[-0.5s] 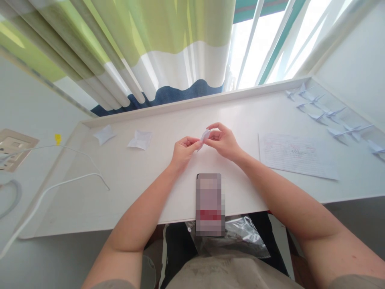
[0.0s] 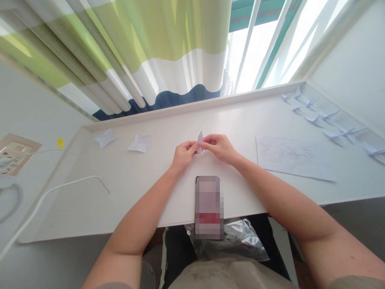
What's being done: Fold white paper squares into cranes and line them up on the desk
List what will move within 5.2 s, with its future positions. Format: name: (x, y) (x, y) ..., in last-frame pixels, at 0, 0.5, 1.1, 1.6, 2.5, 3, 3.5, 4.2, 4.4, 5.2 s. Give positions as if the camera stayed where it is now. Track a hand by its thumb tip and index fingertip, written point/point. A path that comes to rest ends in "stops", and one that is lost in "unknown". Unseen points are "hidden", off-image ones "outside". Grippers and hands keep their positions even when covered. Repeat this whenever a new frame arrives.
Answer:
left hand: (202, 141)/(201, 146) (203, 142)/(200, 145) (203, 140)/(200, 146) (204, 143)/(205, 148) (209, 148)/(206, 151) (207, 145)/(205, 153) (206, 144)/(204, 153) (210, 148)/(210, 156) stops
right hand: (196, 144)/(201, 146) (198, 145)/(201, 147) (197, 143)/(203, 145) (199, 142)/(204, 146) (200, 142)/(203, 142) (199, 144)/(204, 142) (199, 143)/(204, 137) (199, 144)/(202, 140) (198, 144)/(202, 140) (197, 147)/(204, 150)

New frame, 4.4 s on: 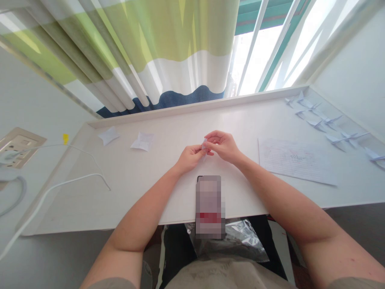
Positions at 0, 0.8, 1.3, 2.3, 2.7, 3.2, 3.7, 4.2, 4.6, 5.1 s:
left hand: (212, 147)/(212, 155) (214, 147)/(213, 156) (213, 148)/(212, 157) (213, 150)/(213, 159) (213, 149)/(213, 159) (207, 144)/(212, 151) (206, 143)/(205, 145) (206, 142)/(210, 147) stops
right hand: (201, 144)/(205, 140) (200, 147)/(206, 150) (202, 148)/(206, 151) (202, 148)/(208, 152) (203, 149)/(207, 151) (203, 142)/(203, 141) stops

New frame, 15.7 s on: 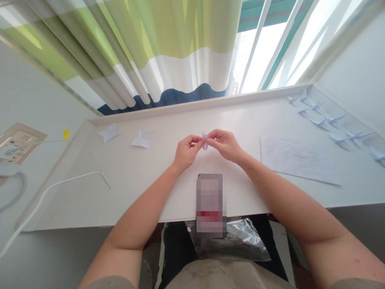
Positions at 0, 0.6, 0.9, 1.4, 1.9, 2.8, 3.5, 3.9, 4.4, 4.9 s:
right hand: (203, 140)/(206, 141) (204, 140)/(208, 141) (205, 143)/(206, 143) (203, 143)/(205, 141) (203, 143)/(206, 142) (203, 140)/(206, 144) (205, 140)/(208, 144) (204, 142)/(206, 137) (202, 142)/(206, 133) (205, 141)/(207, 131)

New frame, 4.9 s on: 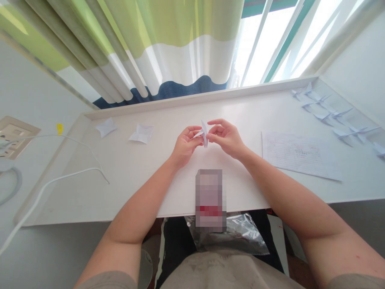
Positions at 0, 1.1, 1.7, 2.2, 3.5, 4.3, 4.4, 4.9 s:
right hand: (204, 136)/(207, 126) (205, 135)/(207, 134) (204, 135)/(207, 138) (202, 137)/(206, 140) (204, 135)/(208, 133) stops

